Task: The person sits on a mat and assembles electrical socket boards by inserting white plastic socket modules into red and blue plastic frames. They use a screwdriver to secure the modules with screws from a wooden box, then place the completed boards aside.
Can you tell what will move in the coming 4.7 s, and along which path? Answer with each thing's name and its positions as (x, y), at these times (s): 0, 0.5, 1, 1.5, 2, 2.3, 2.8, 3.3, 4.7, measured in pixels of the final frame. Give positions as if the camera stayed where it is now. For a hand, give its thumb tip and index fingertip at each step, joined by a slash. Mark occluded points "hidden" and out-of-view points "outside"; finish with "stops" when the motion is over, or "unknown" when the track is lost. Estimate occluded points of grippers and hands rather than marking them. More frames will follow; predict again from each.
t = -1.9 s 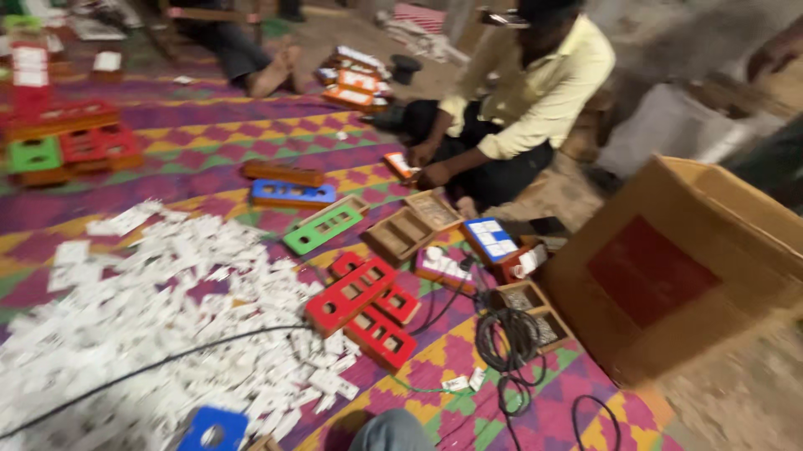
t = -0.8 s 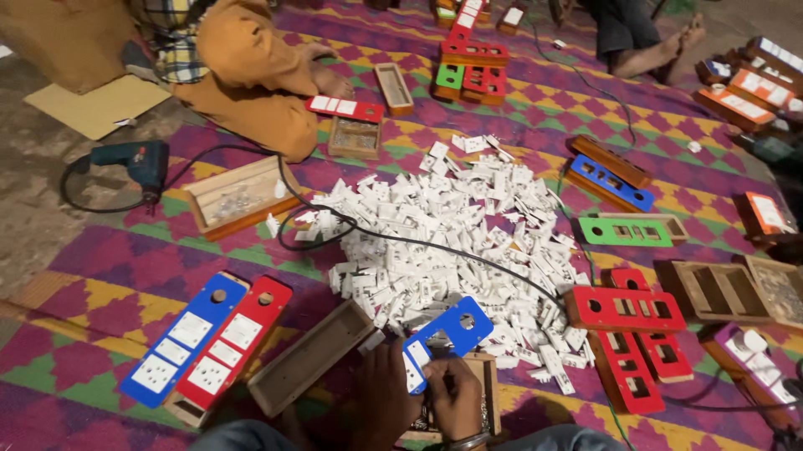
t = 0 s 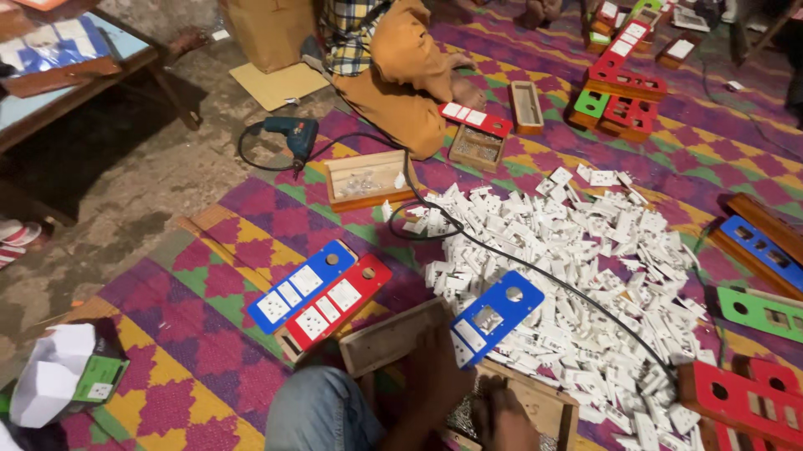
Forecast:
blue socket faceplate: (487, 323) (501, 339) (537, 387) (535, 394) (534, 373) (547, 378) (505, 335) (501, 340) (518, 359)
left hand: (473, 372)/(450, 323) (478, 384)/(462, 330) (491, 416)/(501, 363) (494, 412)/(504, 367) (505, 416)/(497, 353) (518, 422)/(527, 392) (481, 362)/(481, 343) (475, 358)/(476, 343) (482, 367)/(493, 362)
right hand: (478, 397)/(486, 383) (494, 404)/(492, 397) (534, 392)/(529, 385) (520, 389)/(522, 386) (549, 391)/(557, 398) (560, 387)/(565, 387) (529, 425)/(530, 402) (510, 440)/(506, 419) (519, 397)/(520, 387)

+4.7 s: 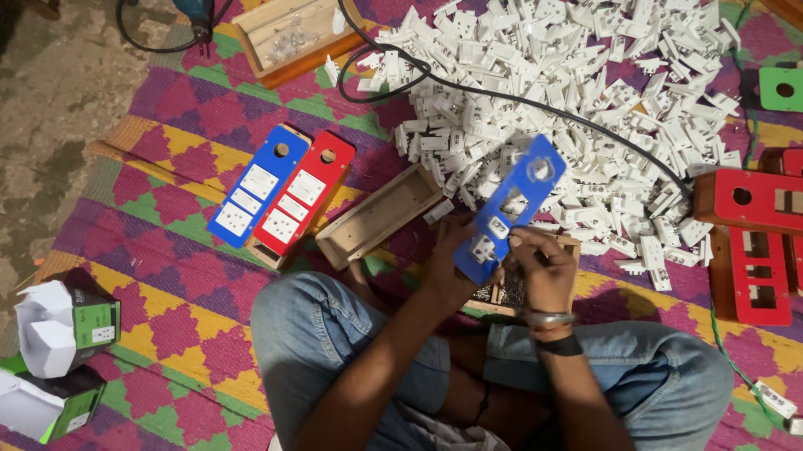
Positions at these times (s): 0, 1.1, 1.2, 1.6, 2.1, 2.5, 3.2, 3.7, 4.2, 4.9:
blue socket faceplate: (509, 209) (494, 202) (488, 200) (490, 194) (508, 211) (532, 229) (532, 225) (537, 233) (542, 234) (476, 200)
left hand: (469, 227)/(482, 218) (454, 216)/(477, 215) (454, 216)/(479, 214) (456, 214)/(462, 203) (485, 231)/(481, 215) (508, 252)/(506, 235) (510, 255)/(508, 237) (515, 261)/(512, 243) (519, 263)/(517, 245) (470, 250)/(438, 196)
right hand: (514, 246)/(515, 236) (511, 266)/(506, 229) (510, 264)/(503, 232) (520, 274)/(521, 257) (522, 272)/(520, 265) (531, 248)/(527, 242) (528, 245)/(528, 240) (534, 246)/(543, 243) (539, 247)/(549, 248) (573, 225)/(574, 220)

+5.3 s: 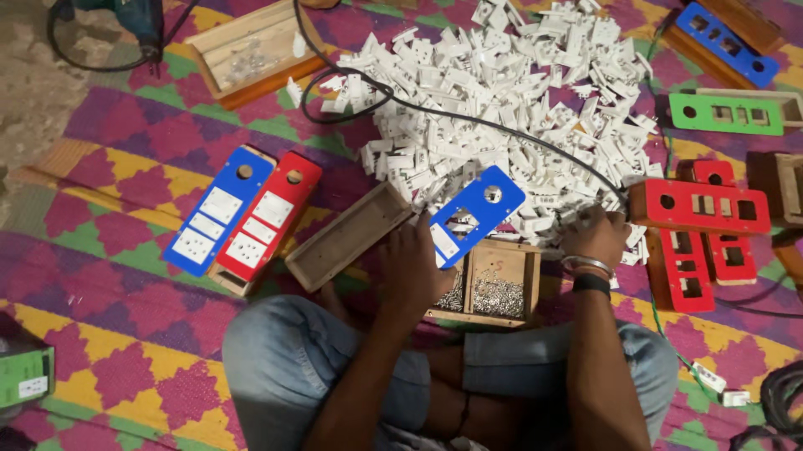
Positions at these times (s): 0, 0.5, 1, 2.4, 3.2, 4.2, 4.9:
blue socket faceplate: (462, 223) (488, 239) (497, 244) (486, 240) (502, 258) (478, 230) (487, 240)
white switch module: hidden (519, 246) (488, 245) (480, 243) (496, 260) (471, 233) (481, 243)
white switch module: hidden hidden hidden (525, 244) (513, 256) (483, 225) (494, 236)
left hand: (447, 266)/(423, 211) (459, 271)/(453, 221) (463, 280)/(465, 228) (458, 277)/(452, 221) (475, 286)/(473, 233) (456, 267)/(441, 215) (462, 271)/(454, 219)
right hand: (568, 218)/(584, 208) (510, 257)/(525, 245) (488, 255)/(500, 245) (533, 259)/(536, 242) (520, 251)/(523, 236) (461, 305)/(462, 294) (514, 252)/(511, 248)

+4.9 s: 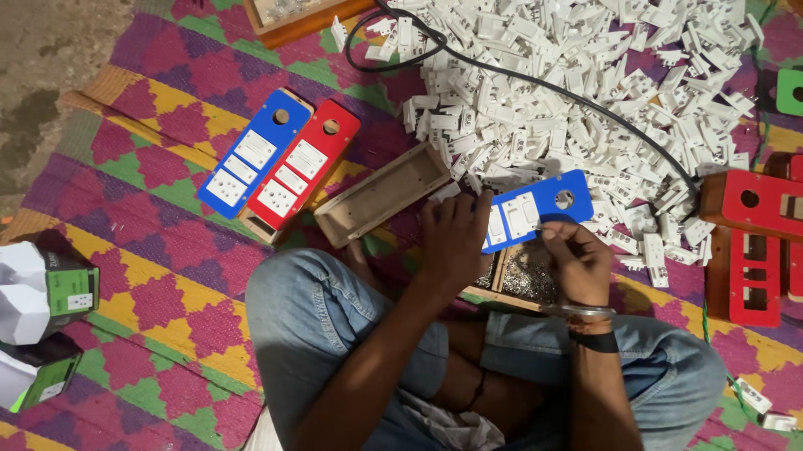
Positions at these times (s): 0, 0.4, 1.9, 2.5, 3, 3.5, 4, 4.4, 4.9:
blue socket faceplate: (519, 217) (520, 218) (510, 206) (516, 216) (520, 217) (517, 220) (504, 197) (512, 208) (535, 237)
white switch module: (513, 219) (515, 220) (503, 208) (510, 217) (513, 218) (511, 220) (497, 199) (505, 209) (530, 238)
white switch module: (528, 213) (530, 214) (518, 201) (524, 210) (528, 213) (525, 215) (511, 192) (520, 203) (546, 234)
left hand: (488, 246)/(487, 190) (489, 250)/(489, 195) (485, 249)/(472, 186) (490, 246)/(484, 194) (490, 249)/(485, 198) (489, 253)/(479, 197) (482, 230)/(462, 175) (482, 242)/(475, 188) (497, 268)/(507, 207)
right hand: (548, 233)/(545, 228) (540, 232)/(546, 229) (539, 246)/(534, 234) (526, 238)/(527, 232) (530, 232)/(542, 232) (523, 235)/(521, 238) (472, 274)/(475, 268) (526, 246)/(522, 239) (554, 229)/(557, 226)

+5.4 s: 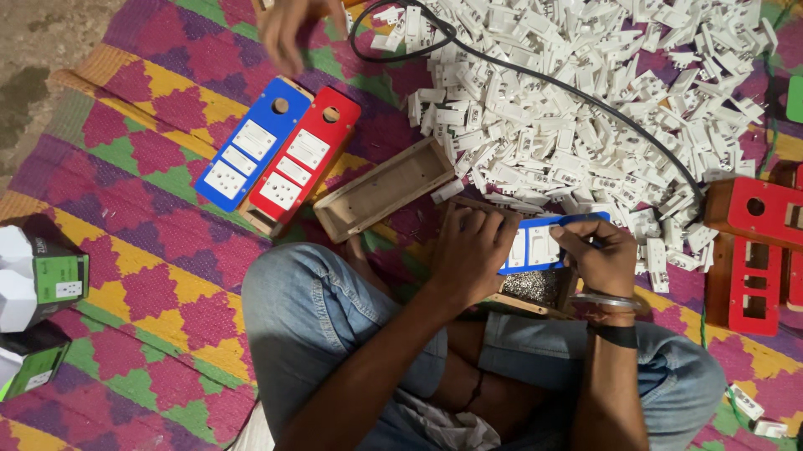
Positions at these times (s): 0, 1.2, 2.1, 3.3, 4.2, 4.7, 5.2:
blue socket faceplate: (540, 244) (539, 253) (513, 194) (506, 193) (531, 226) (524, 217) (530, 231)
white switch module: (536, 246) (537, 254) (505, 197) (499, 195) (525, 229) (517, 219) (525, 232)
white switch module: (551, 244) (552, 253) (521, 189) (513, 188) (540, 224) (532, 213) (541, 228)
left hand: (500, 269)/(516, 214) (501, 281)/(518, 222) (481, 231)/(473, 173) (477, 230)/(469, 175) (492, 247)/(497, 198) (493, 253)/(491, 196) (494, 258)/(500, 203)
right hand: (556, 231)/(562, 232) (558, 236)/(561, 226) (482, 269)/(483, 260) (489, 264)/(486, 254) (558, 235)/(553, 230) (546, 292)/(555, 289) (560, 249)/(559, 232)

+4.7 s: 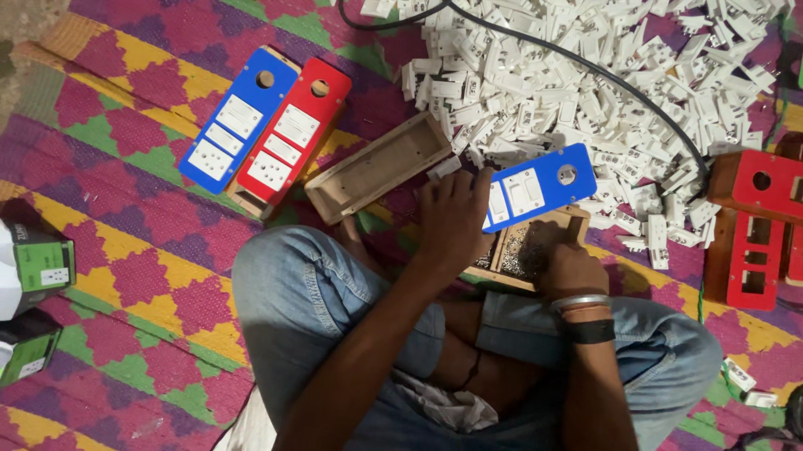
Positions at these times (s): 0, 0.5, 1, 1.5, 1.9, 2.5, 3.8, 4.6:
blue socket faceplate: (522, 193) (528, 207) (538, 222) (539, 231) (531, 198) (527, 215) (502, 177) (511, 191)
white switch module: (516, 195) (523, 209) (535, 224) (538, 233) (523, 200) (518, 219) hidden (515, 193)
white switch module: (531, 189) (539, 204) (549, 222) (545, 206) (541, 194) (531, 208) hidden (525, 181)
left hand: (491, 231)/(489, 171) (492, 236)/(498, 179) (498, 251)/(514, 191) (498, 254)/(519, 197) (504, 240)/(500, 178) (504, 207)/(485, 199) (484, 211)/(495, 172) (486, 207)/(502, 211)
right hand: (543, 269)/(552, 265) (559, 226)/(558, 208) (548, 214)/(547, 208) (542, 218)/(548, 210) (580, 208)/(577, 224) (558, 214)/(548, 222) (510, 253)/(511, 239) (543, 215)/(544, 207)

